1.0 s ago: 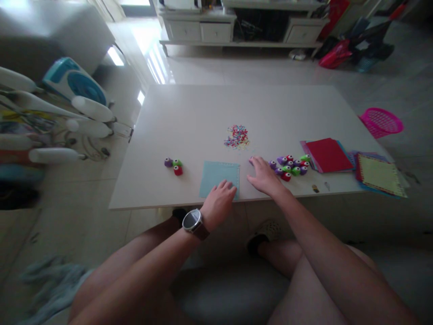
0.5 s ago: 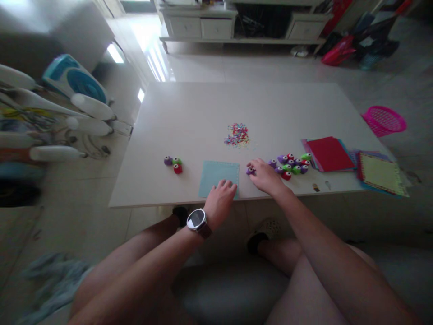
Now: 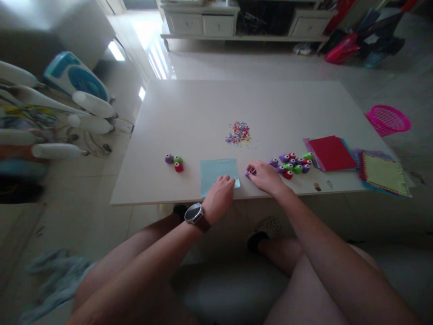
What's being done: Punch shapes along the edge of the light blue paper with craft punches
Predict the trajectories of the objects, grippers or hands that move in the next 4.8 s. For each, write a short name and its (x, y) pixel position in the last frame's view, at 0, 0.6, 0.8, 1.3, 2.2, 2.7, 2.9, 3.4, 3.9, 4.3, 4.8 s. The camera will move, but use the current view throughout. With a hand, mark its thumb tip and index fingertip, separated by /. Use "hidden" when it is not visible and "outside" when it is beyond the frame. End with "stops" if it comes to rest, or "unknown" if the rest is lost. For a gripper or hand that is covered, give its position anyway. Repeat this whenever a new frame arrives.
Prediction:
purple craft punch: (250, 171) (245, 178) (245, 178) (243, 179) (240, 181) (241, 179) (241, 179) (244, 177) (253, 174) stops
left hand: (229, 190)/(233, 191) (229, 189)/(234, 191) (229, 189)/(234, 191) (229, 192)/(235, 191) (228, 193)/(234, 189) (227, 194)/(241, 180) (227, 195)/(241, 180) (226, 194)/(234, 178) (229, 194)/(234, 187) stops
right hand: (250, 174)/(247, 173) (246, 179)/(242, 179) (245, 179)/(242, 179) (242, 180)/(240, 179) (239, 180)/(238, 181) (239, 181)/(239, 180) (238, 182)/(239, 180) (243, 177)/(244, 178) (252, 176)/(249, 174) (250, 179)/(243, 177) (249, 175)/(244, 166)

